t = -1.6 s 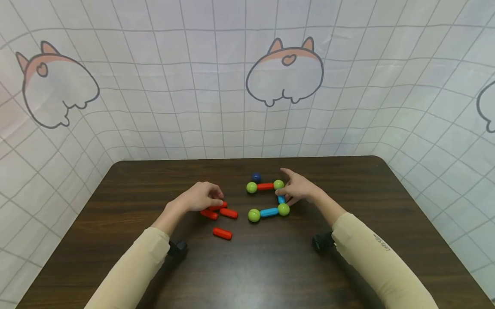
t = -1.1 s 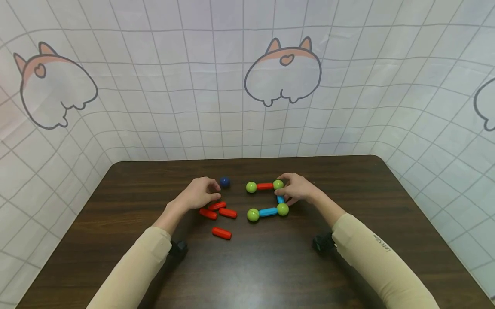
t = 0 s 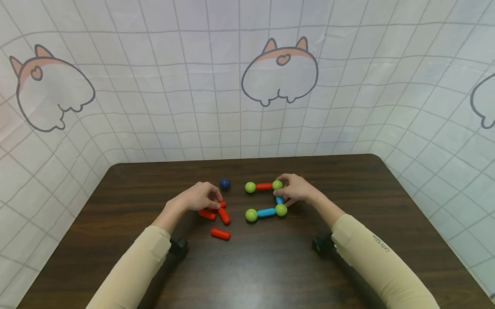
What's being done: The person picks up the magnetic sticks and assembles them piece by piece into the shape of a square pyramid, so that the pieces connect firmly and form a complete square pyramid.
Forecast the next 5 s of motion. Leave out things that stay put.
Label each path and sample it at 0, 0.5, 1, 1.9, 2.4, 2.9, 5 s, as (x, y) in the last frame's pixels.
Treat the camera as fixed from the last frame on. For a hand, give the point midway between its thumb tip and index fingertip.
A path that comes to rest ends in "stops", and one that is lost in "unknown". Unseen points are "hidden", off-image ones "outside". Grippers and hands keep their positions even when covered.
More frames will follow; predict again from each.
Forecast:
red magnetic stick: (218, 205) (229, 199) (238, 196) (249, 201) stops
red magnetic stick: (224, 216) (224, 216) (224, 216) (224, 216) (224, 216) (224, 216) (217, 204)
left hand: (221, 203) (233, 194) (241, 191) (249, 194) (248, 191) (244, 191) (220, 200)

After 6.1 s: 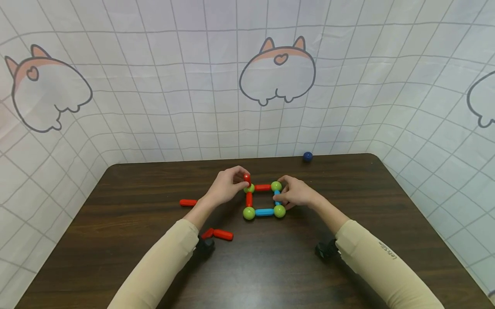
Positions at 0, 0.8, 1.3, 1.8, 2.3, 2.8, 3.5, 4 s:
dark blue magnetic ball: (308, 157) (308, 157) (308, 157) (308, 157) (308, 157) (330, 155) (272, 173) (272, 173)
left hand: (249, 179) (250, 177) (250, 178) (250, 178) (250, 178) (247, 179) (242, 181) (230, 204)
right hand: (274, 188) (285, 180) (320, 164) (334, 159) (335, 160) (332, 160) (328, 164) (303, 172)

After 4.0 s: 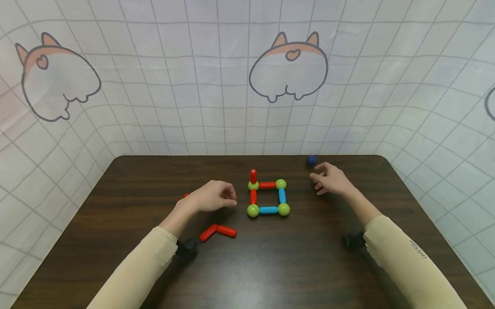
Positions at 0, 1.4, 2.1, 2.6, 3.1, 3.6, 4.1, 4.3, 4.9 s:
magnetic frame of green balls and sticks: (268, 197) (266, 200) (264, 200) (264, 200) (264, 200) (264, 200) (261, 209) (261, 209) (263, 216)
red magnetic stick: (254, 176) (251, 179) (250, 179) (250, 179) (250, 178) (250, 179) (256, 182) (256, 183) (270, 189)
red magnetic stick: (227, 231) (232, 213) (248, 203) (249, 203) (249, 203) (249, 204) (240, 204) (239, 204) (242, 199)
red magnetic stick: (209, 233) (209, 233) (209, 233) (209, 233) (209, 233) (209, 233) (209, 233) (209, 233) (221, 232)
left hand: (236, 201) (237, 212) (249, 201) (250, 202) (239, 206) (221, 209) (217, 223) (216, 230) (219, 230)
right hand: (310, 172) (277, 188) (276, 189) (276, 189) (276, 189) (276, 189) (278, 195) (274, 196) (272, 195)

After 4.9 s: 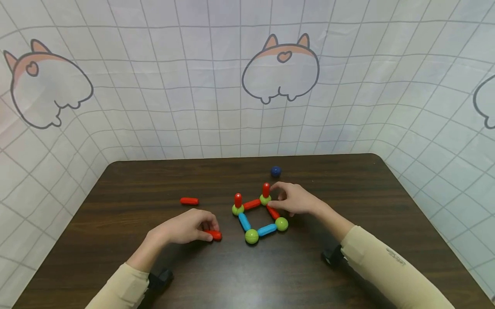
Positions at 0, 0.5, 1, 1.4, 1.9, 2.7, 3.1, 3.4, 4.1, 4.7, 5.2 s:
magnetic frame of green balls and sticks: (259, 217) (260, 216) (258, 213) (258, 211) (259, 213) (261, 217) (260, 213) (260, 213) (258, 210) stops
red magnetic stick: (252, 205) (254, 203) (260, 199) (262, 198) (268, 202) (274, 211) (275, 210) (275, 210) (272, 208) stops
red magnetic stick: (266, 190) (268, 190) (275, 191) (277, 192) (282, 201) (283, 214) (281, 214) (281, 214) (277, 212) stops
red magnetic stick: (238, 201) (240, 198) (246, 188) (249, 184) (257, 186) (268, 190) (272, 188) (273, 188) (272, 186) stops
red magnetic stick: (213, 234) (222, 224) (231, 211) (236, 209) (236, 205) (240, 199) (243, 193) (243, 192) (241, 188) stops
red magnetic stick: (189, 201) (189, 201) (189, 201) (189, 201) (189, 201) (192, 201) (194, 201) (193, 200) (204, 196) (219, 201) (236, 210)
left hand: (216, 233) (226, 223) (233, 211) (238, 208) (239, 204) (213, 199) (204, 199) (199, 199) (209, 193) (223, 199) (239, 207)
right hand: (268, 196) (265, 196) (272, 198) (274, 199) (277, 208) (264, 196) (268, 194) stops

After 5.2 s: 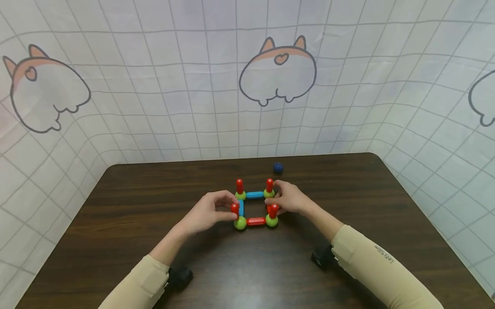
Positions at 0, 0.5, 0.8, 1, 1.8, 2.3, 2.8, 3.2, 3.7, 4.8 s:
red magnetic stick: (274, 211) (275, 210) (275, 210) (275, 211) (271, 209) (267, 207) (265, 208) (263, 208) (264, 207) (265, 212)
red magnetic stick: (235, 211) (239, 212) (239, 213) (239, 213) (244, 211) (249, 208) (249, 208) (248, 208) (248, 207) (249, 213)
left hand: (238, 208) (242, 210) (243, 210) (243, 212) (247, 210) (252, 207) (253, 207) (252, 207) (251, 206) (243, 188)
right hand: (266, 193) (277, 192) (279, 204) (276, 211) (268, 209) (266, 207) (263, 207) (262, 208) (262, 208) (269, 189)

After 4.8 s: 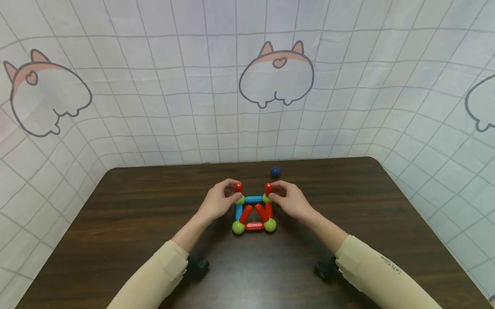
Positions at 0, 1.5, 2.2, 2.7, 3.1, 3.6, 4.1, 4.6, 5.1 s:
red magnetic stick: (268, 190) (264, 194) (261, 199) (260, 200) stops
red magnetic stick: (239, 189) (242, 194) (243, 200) stops
left hand: (241, 189) (245, 192) (246, 199) (246, 201) stops
right hand: (267, 190) (262, 193) (259, 198) (257, 200) (257, 202) (260, 195) (271, 177) (276, 168) (271, 170)

